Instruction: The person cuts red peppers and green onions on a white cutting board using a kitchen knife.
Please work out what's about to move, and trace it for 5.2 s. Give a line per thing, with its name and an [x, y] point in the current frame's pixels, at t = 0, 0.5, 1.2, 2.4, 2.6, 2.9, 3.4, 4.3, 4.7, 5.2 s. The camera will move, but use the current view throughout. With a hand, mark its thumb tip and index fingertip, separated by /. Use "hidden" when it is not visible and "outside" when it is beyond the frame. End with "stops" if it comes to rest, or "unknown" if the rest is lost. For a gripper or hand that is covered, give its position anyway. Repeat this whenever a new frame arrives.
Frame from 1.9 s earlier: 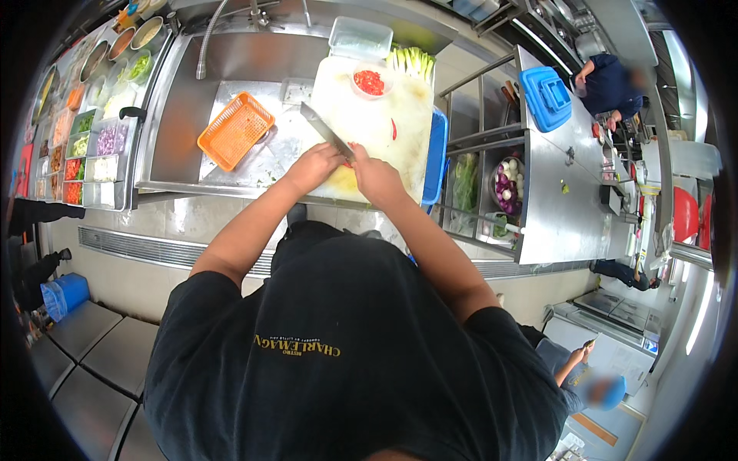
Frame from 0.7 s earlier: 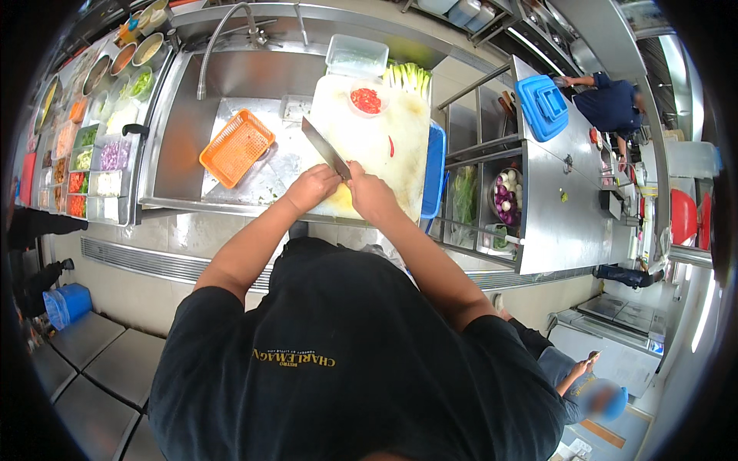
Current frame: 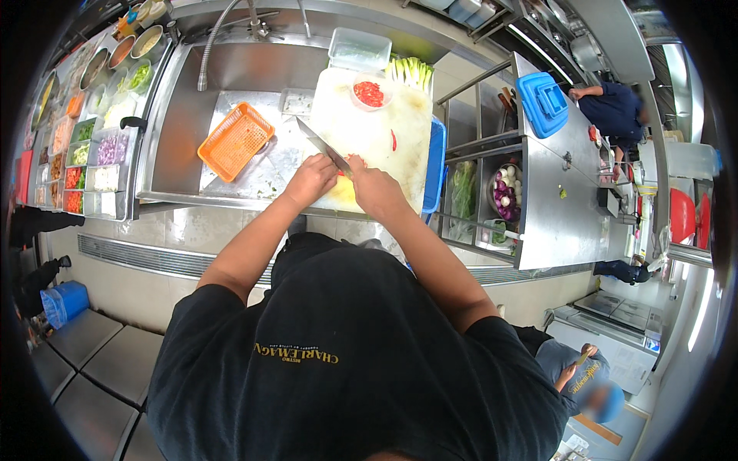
steel cleaver: [326, 149] [321, 142] [332, 133] [354, 190] [346, 189] [349, 170] [353, 160] [335, 141] [337, 145] [332, 140]
red chili pepper: [394, 139] [394, 139] [394, 139] [386, 144] [408, 137] [330, 142] [345, 173] [350, 172] [350, 171] hidden
left hand: [334, 178]/[336, 174] [334, 177]/[334, 174] [329, 177]/[328, 176] [377, 138]/[380, 138] [395, 138]/[393, 134] [328, 146]/[330, 136] [335, 175]/[341, 170] stops
right hand: [356, 177]/[360, 172] [346, 172]/[353, 168] [353, 169]/[361, 164] [369, 214]/[374, 206] [363, 216]/[368, 209] [368, 196]/[373, 189] [377, 189]/[382, 184] [360, 175]/[365, 163] [357, 172]/[363, 162] [352, 172]/[357, 158]

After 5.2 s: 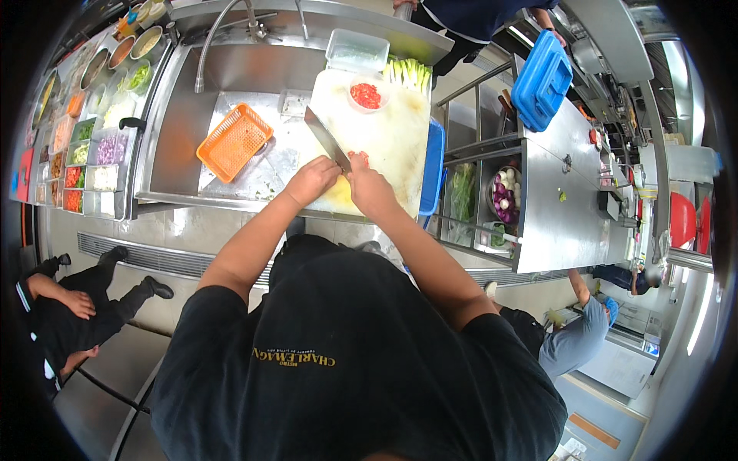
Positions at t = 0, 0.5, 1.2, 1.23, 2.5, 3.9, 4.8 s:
steel cleaver: [329, 142] [326, 138] [323, 147] [323, 147] [353, 195] [369, 177] [402, 103]
left hand: [334, 178]/[338, 172] [334, 179]/[336, 173] [333, 178]/[334, 174] [333, 177]/[334, 174] [341, 176]/[342, 158] [357, 160]/[350, 140] [395, 85]/[395, 81]
right hand: [349, 174]/[353, 160] [346, 170]/[353, 162] [355, 180]/[356, 174] [354, 179]/[355, 173] [392, 198]/[391, 197] [370, 209]/[367, 212] [401, 132]/[400, 136]

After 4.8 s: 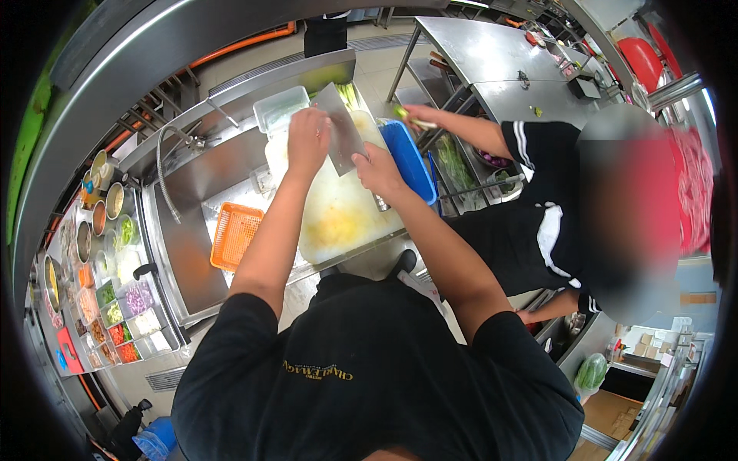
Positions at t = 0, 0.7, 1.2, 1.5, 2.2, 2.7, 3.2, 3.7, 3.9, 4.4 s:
steel cleaver: [343, 133] [391, 170] [341, 183] [336, 181] [287, 221] [296, 237] [215, 235] [217, 240] [252, 208] [341, 174]
round clear tub of chopped chili: hidden [299, 166] [183, 281] [122, 230] stops
left hand: [326, 122]/[324, 119] [279, 172]/[276, 179] [167, 296]/[172, 301] [113, 240]/[116, 246] [202, 158]/[199, 156] [231, 191]/[238, 194] [217, 221]/[224, 216] [227, 226]/[223, 212] [237, 228]/[230, 212] [236, 210]/[243, 214]
right hand: [357, 157]/[358, 160] [410, 196]/[406, 193] [364, 200]/[369, 197] [353, 204]/[357, 202] [307, 245]/[309, 247] [314, 258]/[317, 260] [236, 243]/[239, 244] [250, 226]/[247, 226] [284, 209]/[260, 214] [360, 207]/[349, 187]

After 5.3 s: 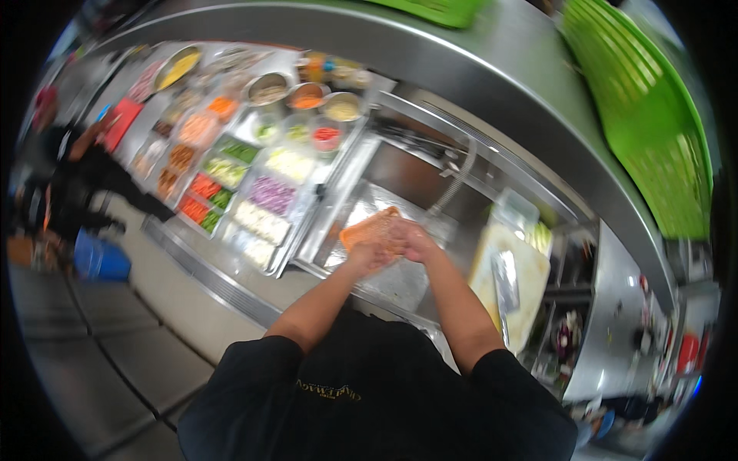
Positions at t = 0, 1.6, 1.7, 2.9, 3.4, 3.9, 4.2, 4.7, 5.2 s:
steel cleaver: [505, 285] [505, 285] [505, 285] [505, 285] [505, 285] [505, 285] [505, 285] [501, 295] [532, 310]
bunch of green onions: [540, 236] [540, 236] [540, 236] [528, 220] [533, 222] [535, 224] [539, 227] [571, 243] [515, 262]
left hand: [382, 242]/[387, 243] [270, 138]/[271, 138] [269, 142]/[269, 144] [530, 235]/[518, 204] [528, 231]/[532, 209] [530, 230]/[527, 208] [533, 231]/[527, 209] [559, 242]/[559, 220] [505, 252]/[494, 231]
right hand: [393, 224]/[396, 228] [414, 292]/[415, 281] [413, 291]/[416, 279] [493, 326]/[496, 320] [490, 327]/[495, 320] [491, 328]/[498, 319] [490, 328]/[496, 320] [491, 325]/[495, 318] [518, 339]/[520, 335]

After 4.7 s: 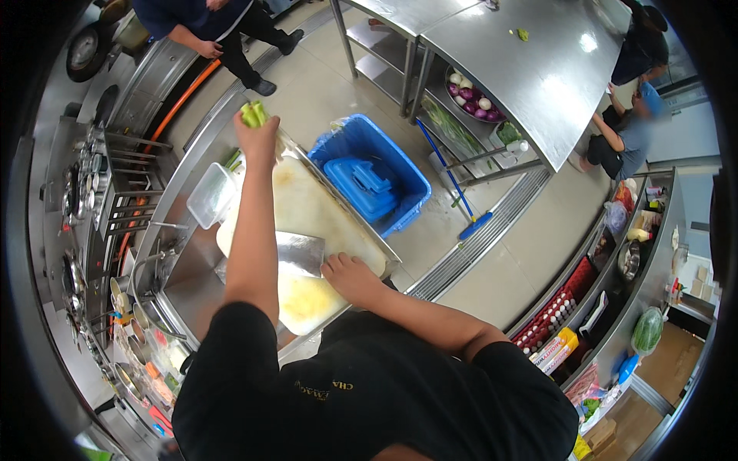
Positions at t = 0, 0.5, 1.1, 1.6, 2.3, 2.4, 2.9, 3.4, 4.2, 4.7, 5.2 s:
steel cleaver: [300, 255] [334, 224] [342, 237] [349, 268] [295, 284] [312, 279] [304, 285] [348, 269] [357, 267] [269, 275] [298, 218]
bunch of green onions: [257, 123] [253, 238] [256, 239] [256, 239] [256, 239] [256, 239] [256, 239] [256, 239] [270, 212] [192, 328] [239, 367]
left hand: [274, 121]/[247, 113] [261, 216]/[240, 218] [258, 248]/[248, 245] [260, 241]/[252, 232] [235, 341]/[234, 336] [232, 344]/[230, 339] [227, 355]/[227, 350] [246, 326]/[235, 315] [281, 213]/[280, 198] [206, 320]/[200, 309] [249, 359]/[243, 352]
right hand: [336, 277]/[331, 267] [367, 262]/[369, 248] [369, 271]/[376, 255] [390, 293]/[389, 282] [331, 316]/[317, 295] [343, 314]/[333, 290] [338, 317]/[329, 297] [378, 297]/[381, 292] [379, 297]/[382, 289] [299, 287]/[304, 277] [322, 241]/[327, 231]

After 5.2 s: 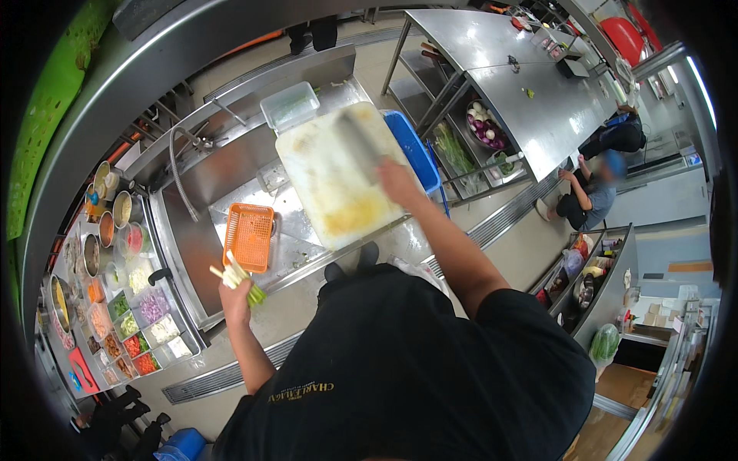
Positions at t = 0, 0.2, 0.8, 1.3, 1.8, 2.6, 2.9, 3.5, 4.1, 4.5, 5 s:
steel cleaver: [362, 148] [320, 160] [340, 216] [404, 155] [363, 159] [414, 125] [415, 141] [402, 174] stops
bunch of green onions: [239, 280] [242, 253] [243, 266] [242, 269] [251, 257] [325, 165] [336, 141] [343, 159] stops
clear rectangular plastic container: [289, 106] [289, 106] [289, 106] [289, 106] [289, 106] [289, 106] [289, 106] [289, 106] [294, 108] [292, 103] [327, 73]
left hand: [249, 278]/[243, 270] [252, 257]/[248, 246] [253, 267]/[248, 257] [252, 271]/[248, 260] [263, 259]/[259, 249] [332, 179]/[327, 159] [338, 161]/[336, 128] [314, 128]/[310, 123] [287, 123]/[289, 121] [282, 108]/[281, 107] [322, 94]/[325, 90]
right hand: [377, 170]/[381, 166] [343, 175]/[349, 170] [376, 225]/[382, 220] [422, 182]/[430, 181] [383, 185]/[390, 182] [429, 145]/[434, 146] [433, 166]/[438, 167] [425, 199]/[429, 194] stops

